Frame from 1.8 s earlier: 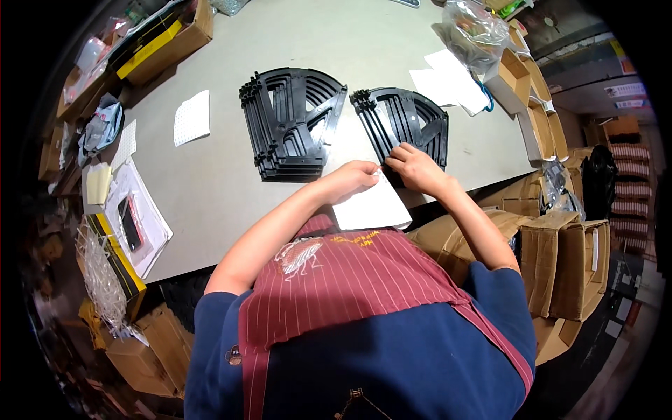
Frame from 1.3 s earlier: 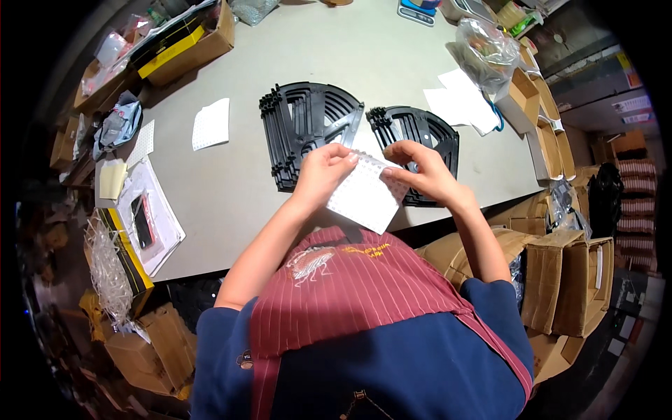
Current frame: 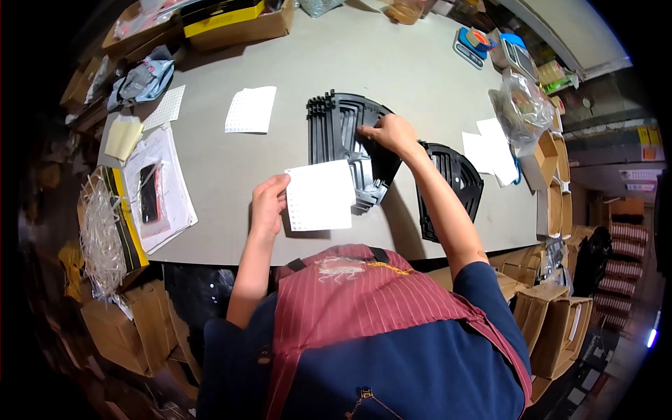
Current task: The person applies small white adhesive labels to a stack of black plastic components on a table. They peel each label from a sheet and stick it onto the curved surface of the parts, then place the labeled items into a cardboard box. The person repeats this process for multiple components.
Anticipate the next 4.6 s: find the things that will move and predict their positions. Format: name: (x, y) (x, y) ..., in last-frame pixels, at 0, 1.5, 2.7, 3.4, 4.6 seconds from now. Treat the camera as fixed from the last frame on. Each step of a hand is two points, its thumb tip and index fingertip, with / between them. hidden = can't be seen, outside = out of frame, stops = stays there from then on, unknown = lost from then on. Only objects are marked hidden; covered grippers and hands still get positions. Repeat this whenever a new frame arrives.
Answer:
white label sheet: (319, 195) (318, 197) (337, 201) (340, 203) (309, 186)
left hand: (286, 176)/(294, 177) (287, 178)/(294, 180) (309, 169)/(316, 170) (313, 178)/(319, 179) (276, 164)/(283, 163)
right hand: (362, 131)/(382, 136) (364, 119)/(382, 117) (412, 157)/(420, 153) (358, 131)/(362, 129) (464, 175)/(477, 181)

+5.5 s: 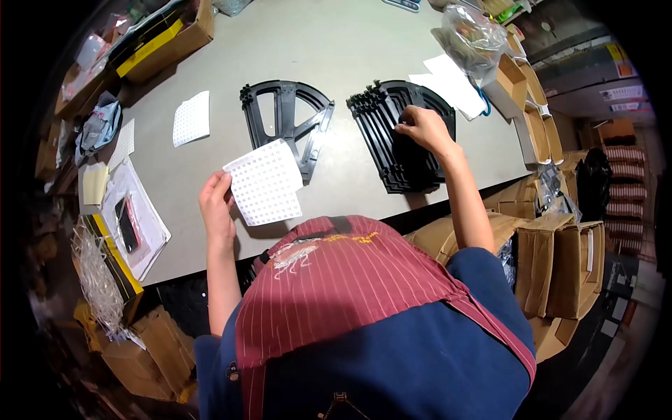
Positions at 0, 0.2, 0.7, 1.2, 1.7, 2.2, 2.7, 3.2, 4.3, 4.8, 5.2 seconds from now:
white label sheet: (265, 184) (268, 184) (273, 185) (294, 189) (288, 196) (283, 196) (278, 199) (270, 205) (234, 188) stops
black fan-shaped plastic frame: (289, 124) (289, 124) (289, 124) (289, 124) (289, 124) (289, 124) (289, 124) (289, 124) (301, 125) (447, 107) (428, 128)
left hand: (225, 174)/(233, 172) (228, 174)/(235, 172) (233, 174)/(240, 172) (256, 170)/(260, 166) (276, 175)/(267, 160) (269, 176)/(265, 170) (262, 178)/(260, 176) (257, 183)/(254, 180) (211, 184)/(206, 190) stops
right hand: (399, 129)/(406, 121) (394, 135)/(405, 125) (393, 137)/(404, 129) (319, 168)/(318, 140) (305, 170)/(302, 150) (300, 168)/(302, 159) (298, 157)/(295, 146) (286, 166)/(279, 162) (287, 111)/(311, 110) (441, 90)/(456, 95) (409, 99)/(426, 95)

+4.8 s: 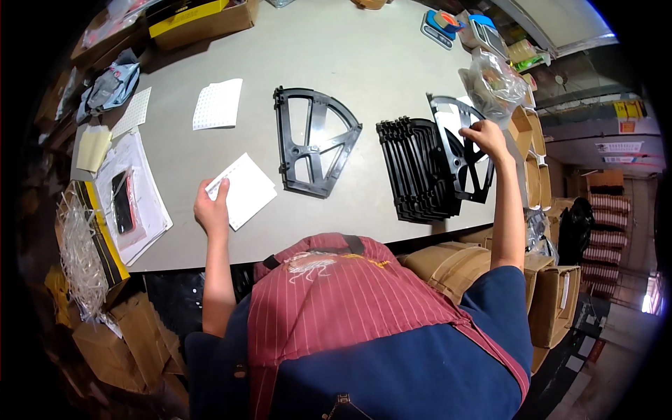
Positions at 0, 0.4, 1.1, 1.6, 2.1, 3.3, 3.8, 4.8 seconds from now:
white label sheet: (245, 190) (244, 190) (245, 187) (245, 190) (243, 190) (222, 167) (201, 152) (201, 152)
black fan-shaped plastic frame: (462, 147) (441, 163) hidden hidden hidden hidden hidden hidden
black fan-shaped plastic frame: (316, 141) (316, 141) (319, 135) (408, 111) (445, 163) stops
black fan-shaped plastic frame: hidden hidden (309, 142) (309, 142) (309, 142) (309, 127) (305, 163) (377, 160)
left hand: (225, 180)/(217, 183) (224, 181)/(217, 185) (225, 180)/(219, 183) (225, 181)/(218, 184) (223, 180)/(216, 184) (201, 175)/(196, 170) (287, 174)/(266, 152) (338, 139)/(341, 136)
right hand: (462, 132)/(472, 138) (431, 134)/(446, 133) (318, 110)/(336, 106) (402, 87)/(416, 104) (442, 145)/(464, 150) (340, 110)/(344, 99) (345, 162)/(343, 142) (421, 182)/(412, 165)

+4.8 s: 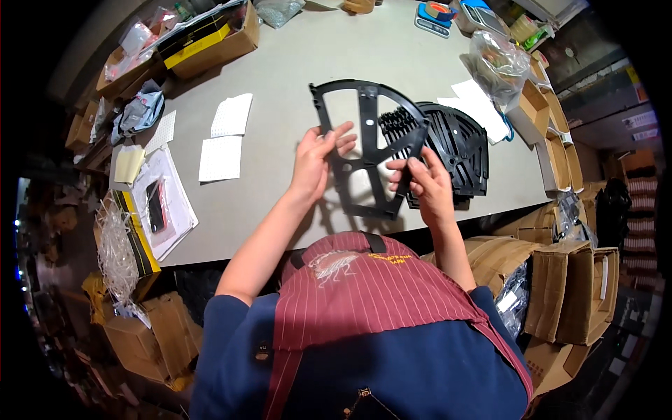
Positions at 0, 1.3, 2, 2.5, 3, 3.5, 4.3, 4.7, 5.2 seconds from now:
stack of black plastic frames: (446, 149) (446, 149) (446, 149) (427, 152) stops
black fan-shaped plastic frame: (370, 145) (455, 146) (453, 147) (447, 147) stops
left hand: (330, 131)/(336, 129) (384, 226)/(388, 220) (383, 224)/(387, 220) (388, 190)/(388, 174) (388, 200)/(399, 180) (402, 191)/(403, 180) (402, 190)/(400, 186) stops
right hand: (413, 159)/(407, 147) (483, 148)/(491, 154) (478, 146)/(482, 154) (465, 156)/(458, 158) (458, 157)/(451, 160) stops

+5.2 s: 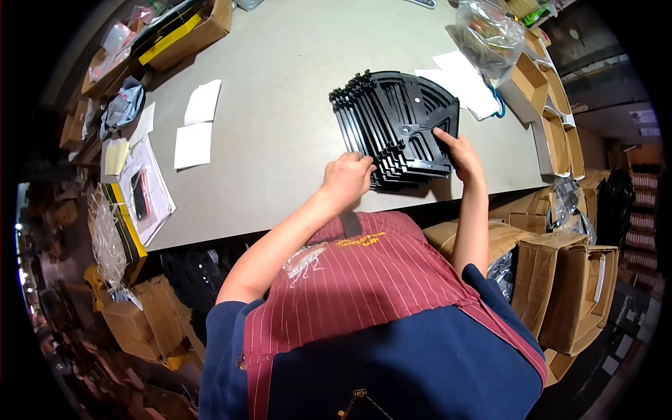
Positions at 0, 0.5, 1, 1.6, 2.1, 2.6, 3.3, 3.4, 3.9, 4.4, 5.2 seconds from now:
stack of black plastic frames: (396, 128) (397, 128) (395, 127) (395, 128) (393, 127) (350, 137) (280, 200) (277, 202) (215, 258) (213, 319) (192, 290)
black fan-shaped plastic frame: (417, 121) (416, 124) (416, 125) (416, 126) (414, 124) (367, 129) (282, 191) (280, 193) (206, 262) (199, 322) (183, 284)
left hand: (372, 168)/(369, 164) (364, 165)/(366, 156) (354, 169)/(353, 158) (356, 172)/(354, 165) (345, 157)/(341, 142) (316, 190)/(316, 180) (290, 242)/(300, 231) (286, 240)/(297, 228) (231, 311)/(224, 301) (220, 347)/(220, 336) (198, 308)/(210, 301)
right hand: (436, 130)/(431, 139) (432, 141)/(432, 150) (430, 148)/(425, 144) (426, 147)/(423, 145) (423, 150)/(418, 146) (388, 155)/(382, 145) (316, 192)/(305, 184) (314, 195)/(305, 187) (275, 260)/(263, 243) (232, 312)/(233, 309) (208, 269)/(210, 269)

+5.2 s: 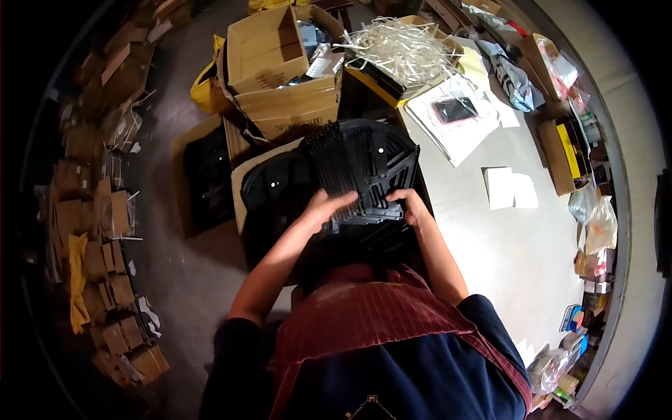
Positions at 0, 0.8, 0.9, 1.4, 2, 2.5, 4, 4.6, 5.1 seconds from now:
left hand: (358, 193)/(345, 192) (369, 202)/(347, 192) (367, 210)/(346, 195) (360, 186)/(342, 149) (359, 189)/(352, 163) (364, 184)/(359, 159) (358, 218)/(372, 190) (466, 223)/(482, 207) (481, 216)/(494, 193)
right hand: (390, 196)/(385, 195) (387, 189)/(384, 189) (390, 198)/(386, 197) (402, 188)/(423, 169) (372, 179)/(394, 161) (393, 189)/(402, 164) (484, 321)/(485, 315) (494, 298)/(499, 291) (495, 300)/(499, 295)

